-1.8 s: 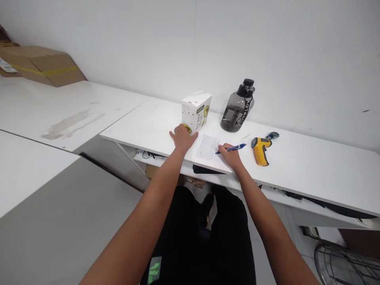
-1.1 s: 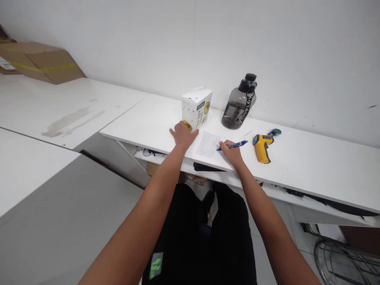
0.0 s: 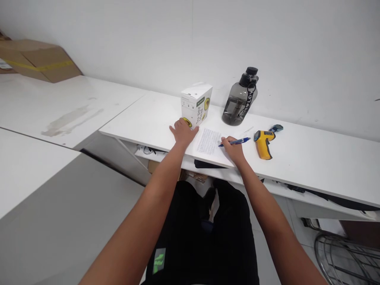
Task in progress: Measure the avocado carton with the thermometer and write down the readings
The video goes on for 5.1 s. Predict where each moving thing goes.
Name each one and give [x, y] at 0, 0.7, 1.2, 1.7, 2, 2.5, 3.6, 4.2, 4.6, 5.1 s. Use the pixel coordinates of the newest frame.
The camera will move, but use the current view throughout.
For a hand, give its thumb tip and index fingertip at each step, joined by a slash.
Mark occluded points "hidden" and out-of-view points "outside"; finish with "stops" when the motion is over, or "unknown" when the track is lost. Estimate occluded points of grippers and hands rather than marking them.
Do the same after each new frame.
blue pen: [235, 142] [235, 142] [234, 143] [230, 145] [231, 143] [222, 145] [216, 136] [216, 133] [215, 129] [218, 129]
sheet of paper with writing: [212, 143] [212, 143] [212, 143] [212, 143] [212, 143] [212, 143] [212, 143] [212, 143] [213, 145] [227, 154]
right hand: [222, 137]/[225, 147] [221, 136]/[224, 146] [222, 134]/[221, 143] [222, 138]/[223, 136] [225, 138]/[224, 135] [223, 140]/[223, 134] [223, 138]/[223, 133] [222, 139]/[224, 130] [222, 139]/[223, 130] [259, 138]/[259, 136]

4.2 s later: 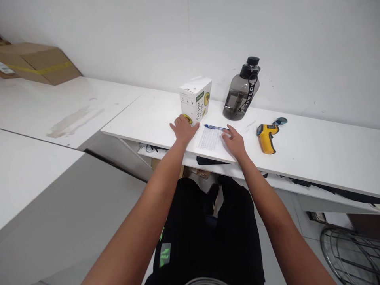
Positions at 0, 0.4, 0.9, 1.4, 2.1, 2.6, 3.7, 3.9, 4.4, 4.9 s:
white avocado carton: [195, 99] [195, 99] [195, 99] [193, 101] [183, 135] [210, 226] [218, 230] [220, 231] [220, 237] [214, 217]
yellow infrared thermometer: [266, 137] [266, 137] [266, 130] [263, 131] [308, 165] [262, 242] [259, 243] [259, 247] [258, 250] [252, 229]
sheet of paper with writing: [213, 140] [214, 141] [228, 149] stops
left hand: [198, 124]/[186, 117] [198, 124]/[186, 116] [197, 122]/[185, 116] [196, 123]/[186, 117] [171, 146]/[170, 145] [183, 226]/[175, 205] [190, 236]/[180, 205] [189, 238]/[179, 206] [189, 242]/[178, 207] [188, 218]/[192, 204]
right hand: [223, 134]/[225, 125] [223, 134]/[225, 125] [262, 132]/[262, 130] [255, 137]/[264, 129] [288, 177]/[324, 160] [276, 274]/[274, 233] [275, 281]/[264, 228] [273, 284]/[264, 228] outside/[263, 233] [255, 256]/[262, 223]

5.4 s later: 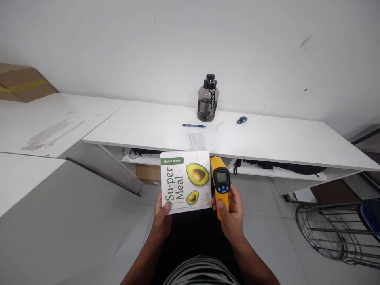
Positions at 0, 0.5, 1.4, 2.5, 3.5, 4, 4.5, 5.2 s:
white avocado carton: [186, 181] [186, 183] [165, 121] [167, 124] [171, 124] stops
blue pen: [194, 126] [194, 126] [194, 126] [194, 126] [194, 126] [198, 127] [221, 128] [214, 137]
yellow infrared thermometer: [221, 184] [221, 186] [232, 131] [238, 135] [237, 132] [234, 132] stops
left hand: [169, 200]/[171, 190] [170, 202]/[170, 191] [149, 124]/[150, 131] [150, 127]/[153, 129] [152, 122]/[138, 123] [151, 121]/[147, 125] [144, 120]/[136, 123] [149, 128]/[140, 127]
right hand: [218, 200]/[225, 184] [218, 200]/[224, 185] [231, 140]/[233, 134] [233, 141]/[236, 135] [233, 138]/[237, 133] [206, 129]/[207, 129] [211, 124]/[211, 133] [204, 138]/[207, 145]

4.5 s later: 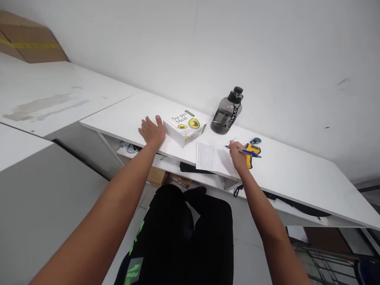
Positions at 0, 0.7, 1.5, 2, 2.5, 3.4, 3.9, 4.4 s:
blue pen: [243, 151] [231, 158] stops
left hand: [157, 118]/[147, 119] [159, 128]/[149, 123] [160, 128]/[151, 123] [160, 129]/[150, 123] [160, 128]/[151, 122] [163, 120]/[156, 121] [164, 119]/[160, 124] unknown
right hand: [229, 143]/[226, 150] [217, 154]/[217, 162] stops

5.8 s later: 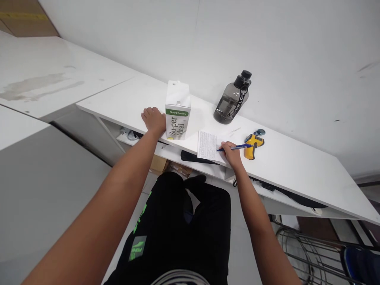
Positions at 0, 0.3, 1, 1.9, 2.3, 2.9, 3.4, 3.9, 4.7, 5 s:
white avocado carton: [178, 112] [178, 112] [178, 112] [183, 118] [184, 128] [191, 138] [193, 186] [196, 196] stops
blue pen: [235, 147] [238, 149] [223, 144] stops
yellow infrared thermometer: [252, 145] [252, 145] [252, 145] [251, 140] [252, 141] [256, 144] [226, 228] [224, 234] [221, 235] [221, 234]
left hand: [162, 115]/[157, 110] [162, 115]/[158, 111] [162, 114]/[159, 111] [170, 100]/[175, 106] [174, 127]/[168, 120] [187, 149]/[177, 138] [191, 190]/[178, 182] [191, 200]/[180, 188] [190, 203]/[179, 189] [189, 204]/[178, 190]
right hand: [222, 142]/[220, 150] [229, 138]/[225, 141] [231, 140]/[236, 132] [243, 144]/[249, 143] [244, 145]/[251, 143] [251, 149]/[262, 145] [234, 242]/[233, 207] [238, 252]/[228, 216] [237, 256]/[228, 213] [237, 253]/[229, 211]

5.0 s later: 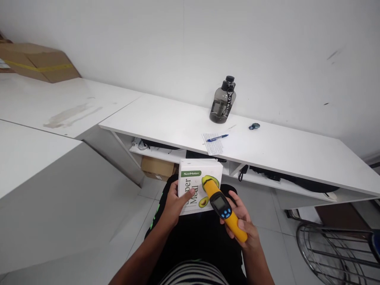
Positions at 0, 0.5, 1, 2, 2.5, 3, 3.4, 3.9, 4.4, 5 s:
yellow infrared thermometer: [223, 208] [223, 216] [221, 214] [219, 214] [223, 214] stops
right hand: [238, 222]/[230, 192] [241, 230]/[234, 191] [242, 232]/[234, 192] [238, 231]/[234, 202] [241, 231]/[235, 203] [242, 233]/[237, 206] [244, 232]/[237, 201] [244, 234]/[237, 204] [241, 234]/[234, 206] [240, 231]/[236, 210]

